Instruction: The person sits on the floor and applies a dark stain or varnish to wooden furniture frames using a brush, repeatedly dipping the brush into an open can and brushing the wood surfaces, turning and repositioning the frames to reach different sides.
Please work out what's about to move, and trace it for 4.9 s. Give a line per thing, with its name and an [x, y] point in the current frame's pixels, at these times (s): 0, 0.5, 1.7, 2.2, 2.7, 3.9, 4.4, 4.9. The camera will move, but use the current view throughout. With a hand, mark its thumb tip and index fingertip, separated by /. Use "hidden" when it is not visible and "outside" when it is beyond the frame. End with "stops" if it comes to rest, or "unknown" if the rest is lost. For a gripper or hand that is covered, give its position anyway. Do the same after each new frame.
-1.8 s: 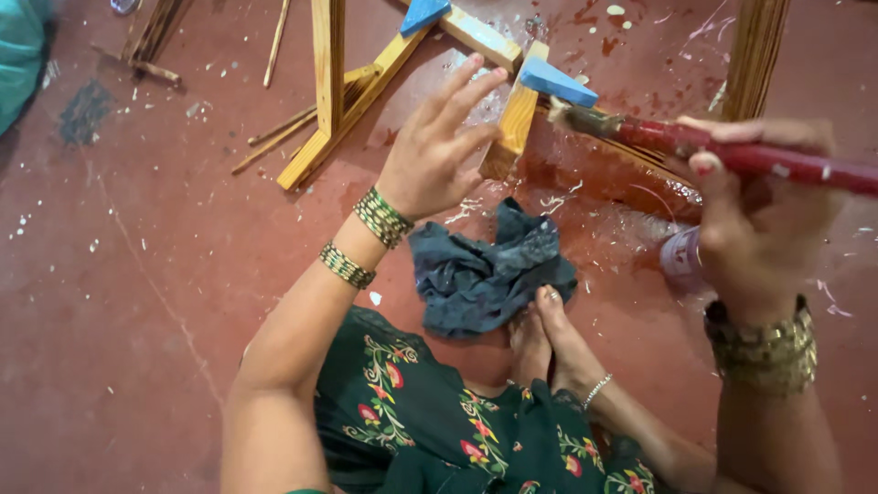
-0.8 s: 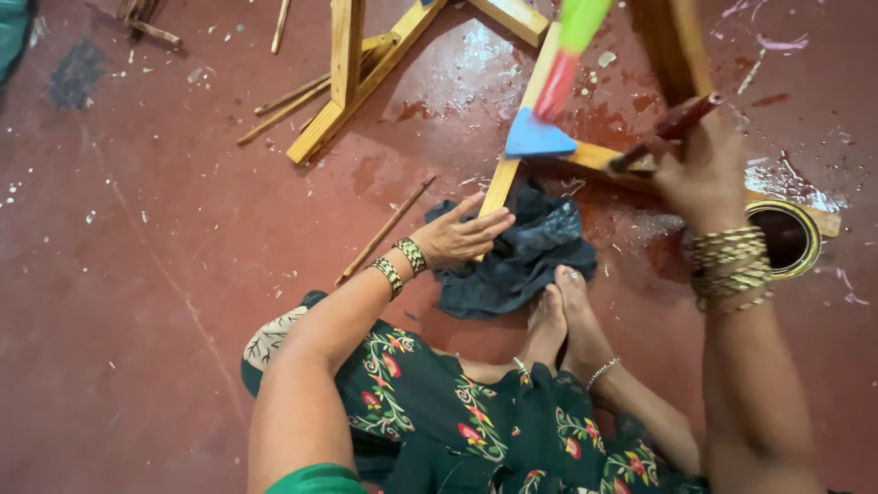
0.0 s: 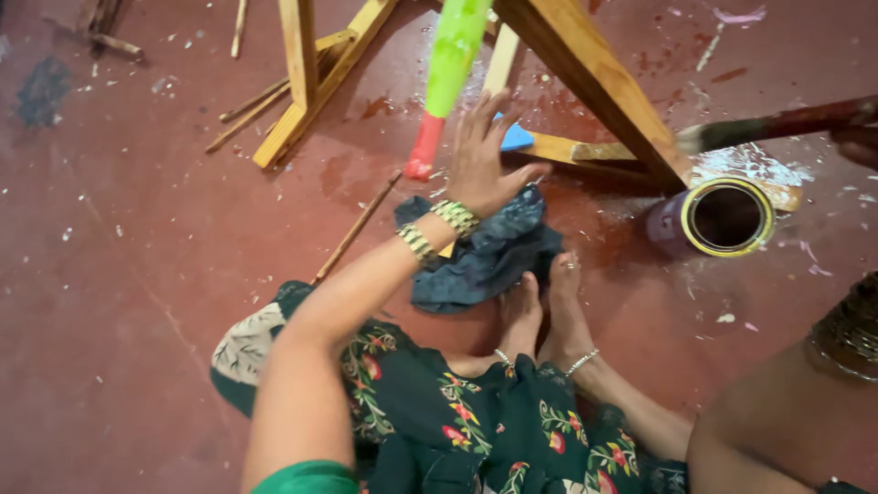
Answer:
red-handled paintbrush: [782, 125] [859, 143] [737, 123] [837, 174] [712, 243] [754, 295] [750, 247] [788, 233]
wooden walker frame with green handle: [604, 110] [602, 115] [632, 61] [629, 69] [627, 76] hidden hidden hidden
open purple varnish can: [711, 220] [711, 220] [711, 220] [711, 220] [711, 220] [724, 278] [703, 226] [703, 226]
left hand: [543, 169]/[518, 113] [591, 115]/[551, 83] outside unknown
right hand: [818, 121]/[805, 121] outside [729, 129]/[745, 123] [806, 192]/[817, 175] [721, 255]/[715, 237] [735, 301]/[736, 272] [728, 248]/[733, 230] [690, 251]/[705, 226]

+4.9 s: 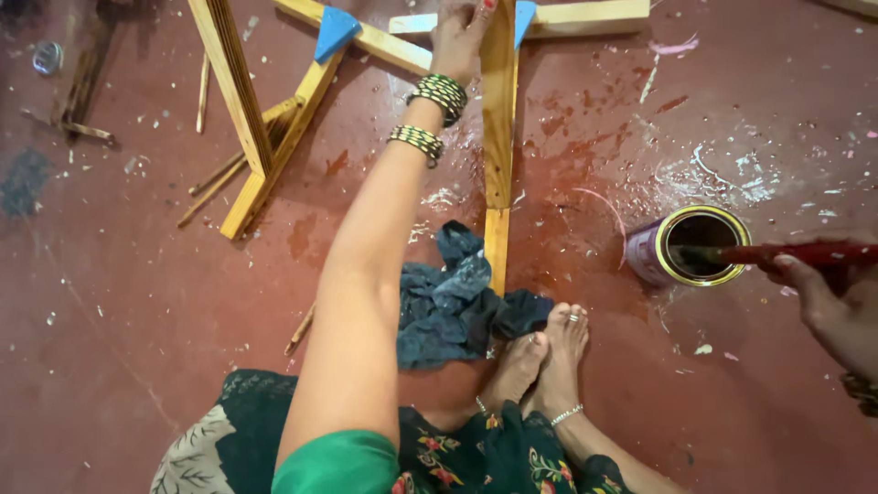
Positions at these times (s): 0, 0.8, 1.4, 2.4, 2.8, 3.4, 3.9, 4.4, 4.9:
red-handled paintbrush: [775, 255] [814, 177] outside [559, 58] outside outside outside [639, 96] [598, 180]
right hand: [667, 283]/[680, 252] [547, 324]/[562, 300] [564, 299]/[558, 309] [566, 97]/[561, 88] outside outside outside [631, 97]/[646, 90] [590, 189]/[602, 179]

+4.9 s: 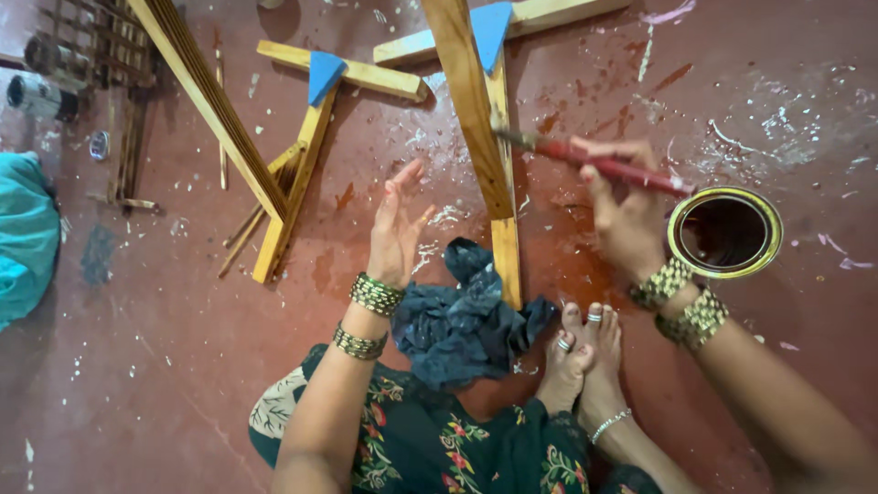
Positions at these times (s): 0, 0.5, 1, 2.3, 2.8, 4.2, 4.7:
red-handled paintbrush: [593, 161] [595, 159] [591, 160] [561, 181] [571, 188] [517, 268] [529, 281]
dark blue rag: [464, 322] [464, 322] [464, 322] [464, 322] [464, 322] [464, 330] [413, 336]
left hand: [385, 186]/[415, 164] [388, 192]/[417, 169] [394, 194]/[422, 169] [387, 193]/[415, 169] [391, 192]/[419, 162] [476, 346]/[475, 320] [402, 308]/[385, 291]
right hand: [585, 171]/[597, 158] [587, 168]/[598, 153] [590, 163]/[601, 152] [565, 190]/[570, 179] [570, 193]/[579, 184] [522, 275]/[518, 268] [534, 287]/[536, 277]

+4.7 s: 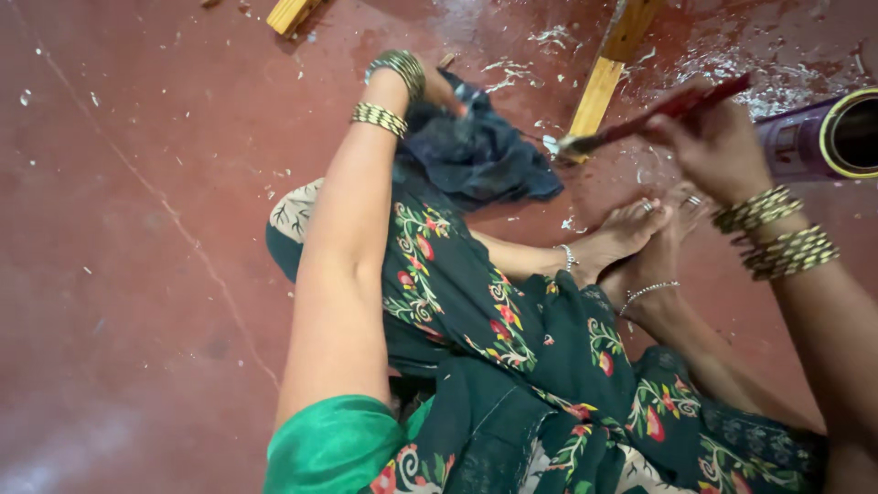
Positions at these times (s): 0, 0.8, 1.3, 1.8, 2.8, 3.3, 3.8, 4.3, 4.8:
red-handled paintbrush: [652, 117] [687, 10] [614, 49] outside [621, 87] outside [649, 22] [644, 38] [640, 53]
dark blue rag: [473, 148] [467, 120] stops
left hand: [463, 117]/[435, 97] outside [526, 69]/[500, 65] [517, 44]/[490, 82] [516, 48]/[492, 83] [511, 49]/[487, 84] stops
right hand: [654, 123]/[662, 114] [690, 30]/[694, 25] [600, 47]/[616, 46] outside [613, 89]/[622, 96] [702, 8]/outside [655, 38]/outside [671, 167]/[717, 145] [654, 67]/[646, 39]

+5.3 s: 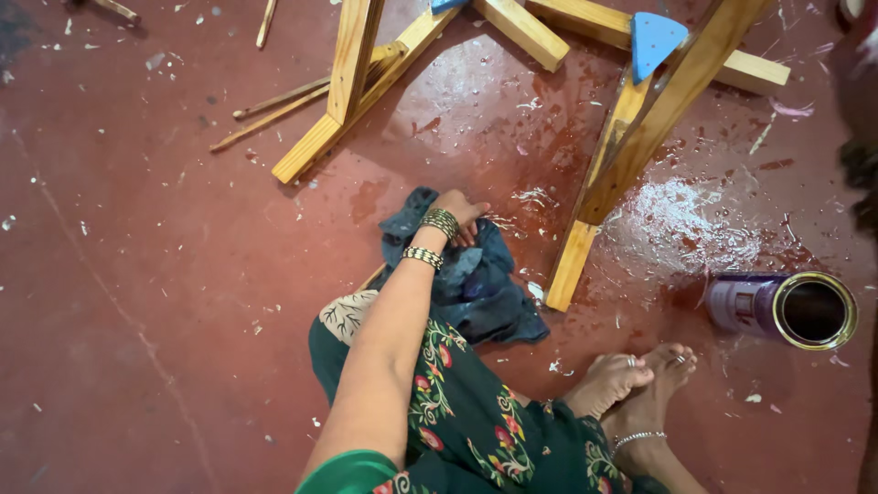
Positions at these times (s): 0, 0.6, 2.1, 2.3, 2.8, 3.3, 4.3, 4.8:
red-handled paintbrush: hidden hidden hidden [817, 119] [672, 274] [705, 195] [681, 256] [704, 210]
right hand: [690, 218]/[695, 196] [714, 127]/[708, 110] [869, 67]/[873, 58] [804, 127]/[814, 125] [672, 287]/[677, 272] [702, 188]/[715, 183] [683, 252]/[693, 243] [701, 206]/[712, 202]

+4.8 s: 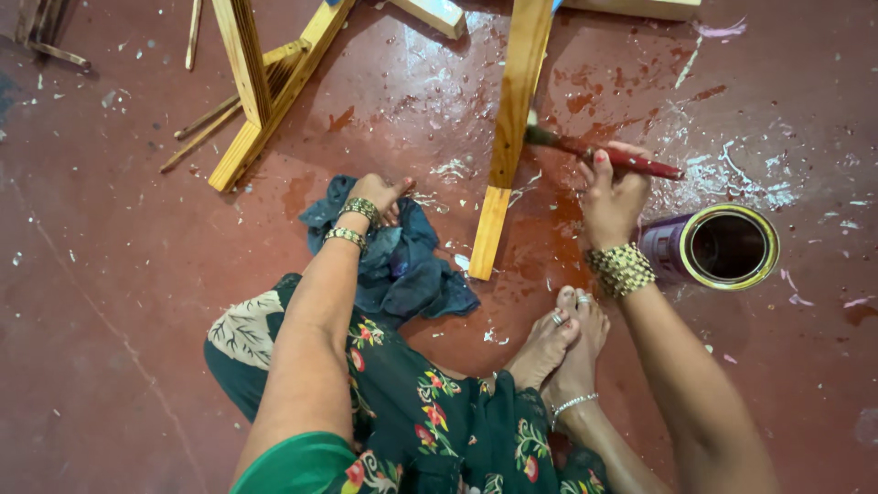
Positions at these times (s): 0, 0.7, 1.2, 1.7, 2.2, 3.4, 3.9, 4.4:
red-handled paintbrush: [604, 154] [621, 113] [604, 193] [619, 146] [572, 235] [491, 335] [478, 349] [482, 311]
left hand: [413, 177]/[394, 215] [414, 177]/[394, 213] [414, 179]/[394, 213] [415, 178]/[395, 213] [418, 180]/[396, 212] [348, 141]/[378, 115] unknown
right hand: [599, 149]/[612, 143] [629, 96]/[635, 97] [612, 181]/[607, 183] [623, 137]/[620, 140] [568, 230]/[577, 229] [502, 354]/[493, 335] [494, 371]/[477, 355] [503, 328]/[499, 310]

